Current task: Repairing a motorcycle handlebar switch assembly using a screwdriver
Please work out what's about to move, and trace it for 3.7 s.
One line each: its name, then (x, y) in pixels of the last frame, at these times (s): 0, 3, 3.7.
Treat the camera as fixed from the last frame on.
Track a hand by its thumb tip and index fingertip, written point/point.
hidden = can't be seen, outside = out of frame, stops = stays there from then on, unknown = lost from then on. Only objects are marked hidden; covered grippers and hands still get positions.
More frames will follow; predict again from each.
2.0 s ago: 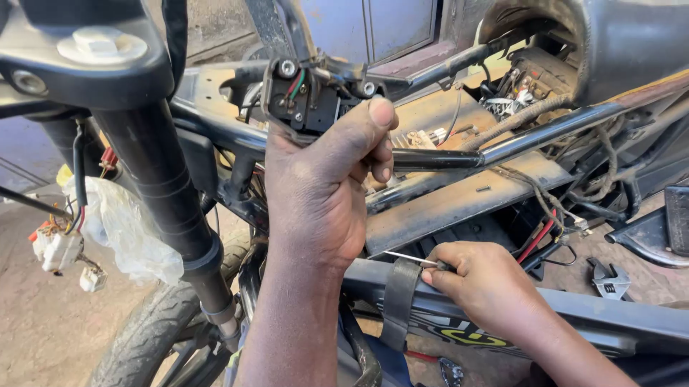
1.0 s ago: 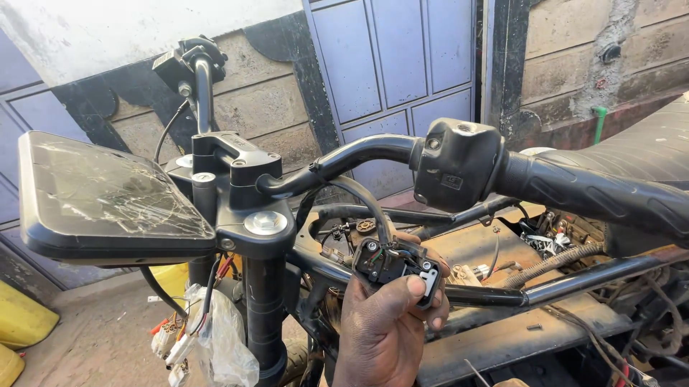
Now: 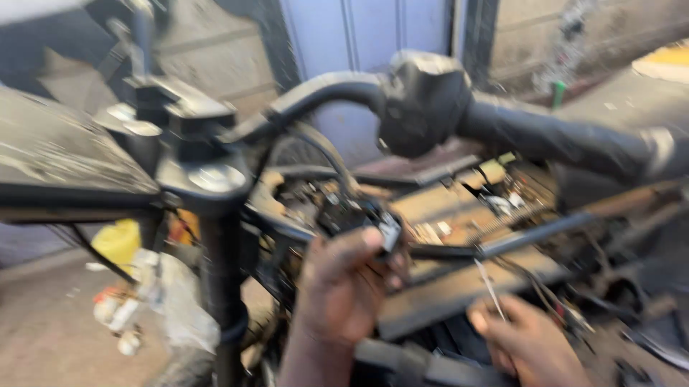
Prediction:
black-handled screwdriver: (500, 312) (430, 286) (442, 287)
left hand: (376, 240)/(397, 232) (397, 222)/(371, 188) (370, 224)/(383, 204)
right hand: (477, 318)/(477, 319) (444, 299)/(420, 241) (458, 293)/(418, 243)

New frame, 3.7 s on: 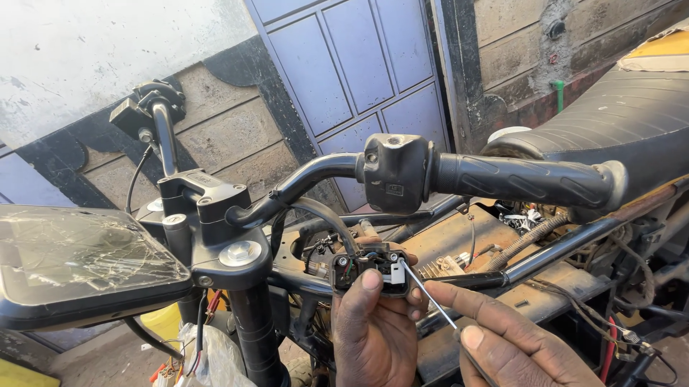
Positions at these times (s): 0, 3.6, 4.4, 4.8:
black-handled screwdriver: (454, 328) (512, 339) (645, 319) (511, 331)
left hand: (374, 275)/(385, 253) (390, 287)/(390, 272) (397, 285)/(385, 263) (396, 287)/(396, 281)
right hand: (470, 332)/(425, 285) (530, 357)/(522, 308) (576, 330)/(569, 311) (513, 318)/(510, 317)

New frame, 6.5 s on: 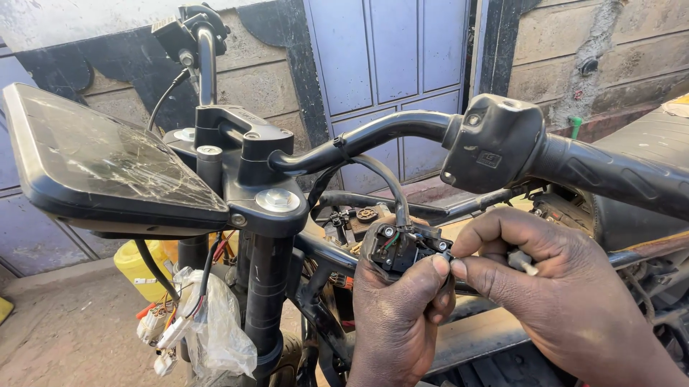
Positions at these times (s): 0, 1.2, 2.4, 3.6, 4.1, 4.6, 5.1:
black-handled screwdriver: (521, 261) (523, 239) (509, 229) (514, 245) (504, 261) (561, 314) (555, 314)
left hand: (444, 259)/(421, 237) (446, 260)/(425, 239) (448, 260)/(445, 253) (447, 266)/(430, 252) (441, 269)/(423, 246) stops
right hand: (452, 265)/(454, 264) (463, 250)/(452, 241) (466, 266)/(461, 241) (463, 262)/(448, 249) (512, 291)/(481, 246) (563, 334)/(557, 284) (549, 330)/(543, 286)

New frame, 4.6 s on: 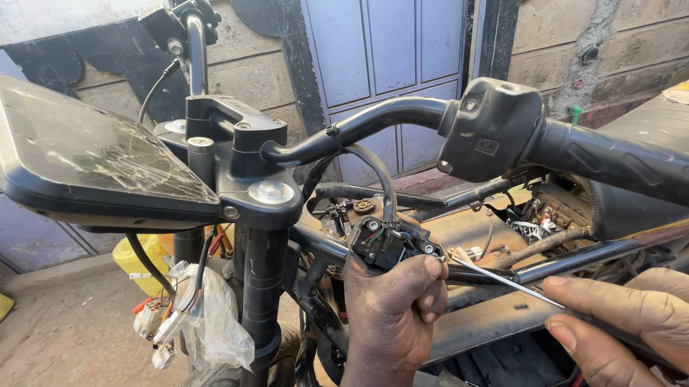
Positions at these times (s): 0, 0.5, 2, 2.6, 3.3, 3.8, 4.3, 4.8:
black-handled screwdriver: (560, 306) (553, 306) (507, 271) (521, 271) (505, 271) (492, 259) (493, 259) (486, 255)
left hand: (437, 262)/(420, 243) (437, 261)/(419, 243) (437, 255)/(394, 215) stops
right hand: (561, 326)/(555, 276) (547, 322)/(541, 278) (530, 286)/(504, 244) (518, 288)/(497, 253) (505, 290)/(481, 256) (512, 272)/(490, 246) (503, 277)/(481, 249) (497, 273)/(472, 250)

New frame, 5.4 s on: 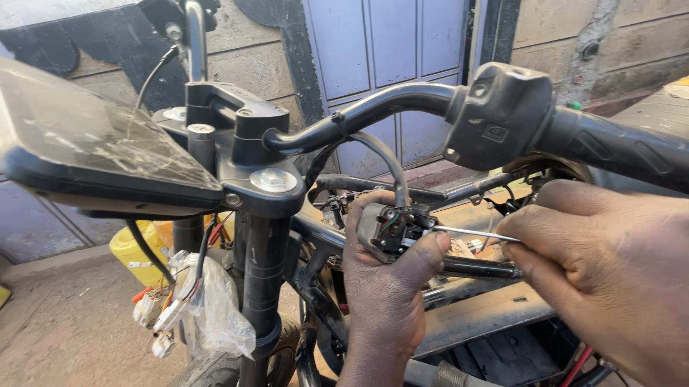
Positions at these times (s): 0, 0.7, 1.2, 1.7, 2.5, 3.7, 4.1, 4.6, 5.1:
black handlebar switch housing: (395, 228) (401, 231) (406, 226) (410, 226) (415, 229) (415, 226) (412, 226) (406, 230) (402, 227)
black-handled screwdriver: (511, 240) (499, 231) (488, 217) (482, 215) (488, 227) (478, 233) (500, 212) (487, 210) (484, 207)
left hand: (448, 240)/(401, 207) (450, 242)/(409, 215) (451, 244)/(415, 211) (414, 234)/(418, 209) (384, 222)/(415, 213) (401, 227)/(414, 214) (468, 250)/(431, 218) (461, 249)/(412, 213) (450, 235)/(398, 202)
right hand: (508, 242)/(488, 241) (463, 236)/(451, 229) (459, 232)/(462, 247) (459, 231)/(458, 234) (459, 238)/(457, 229) (458, 238)/(464, 228) (463, 227)/(472, 239) (464, 231)/(467, 221) (452, 228)/(456, 224)

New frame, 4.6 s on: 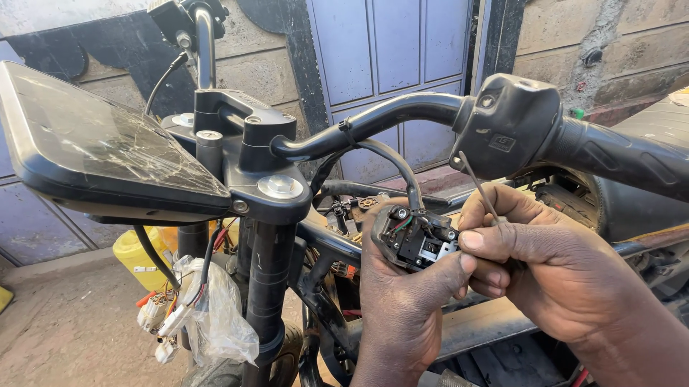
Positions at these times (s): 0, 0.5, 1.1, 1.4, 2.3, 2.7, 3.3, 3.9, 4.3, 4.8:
black handlebar switch housing: (415, 238) (410, 235) (403, 233) (402, 233) (401, 233) (401, 233) (397, 234) (399, 234) (399, 233) (406, 233)
black-handled screwdriver: (496, 218) (493, 215) (512, 283) (491, 284) (477, 292) (475, 285) (467, 283) (504, 292) (474, 277) (445, 272)
left hand: (470, 258)/(421, 220) (459, 243)/(406, 209) (445, 245)/(387, 208) (442, 244)/(384, 209) (439, 247)/(382, 207) (439, 245)/(381, 205) (436, 246)/(377, 206) (438, 245)/(380, 205) (441, 241)/(379, 206) (445, 241)/(391, 205)
right hand: (473, 240)/(476, 229) (460, 236)/(464, 232) (519, 304)/(495, 264) (502, 279)/(464, 257) (487, 301)/(479, 275) (496, 285)/(487, 297) (500, 303)/(462, 273) (498, 289)/(466, 260) (479, 290)/(454, 263) (455, 291)/(440, 268)

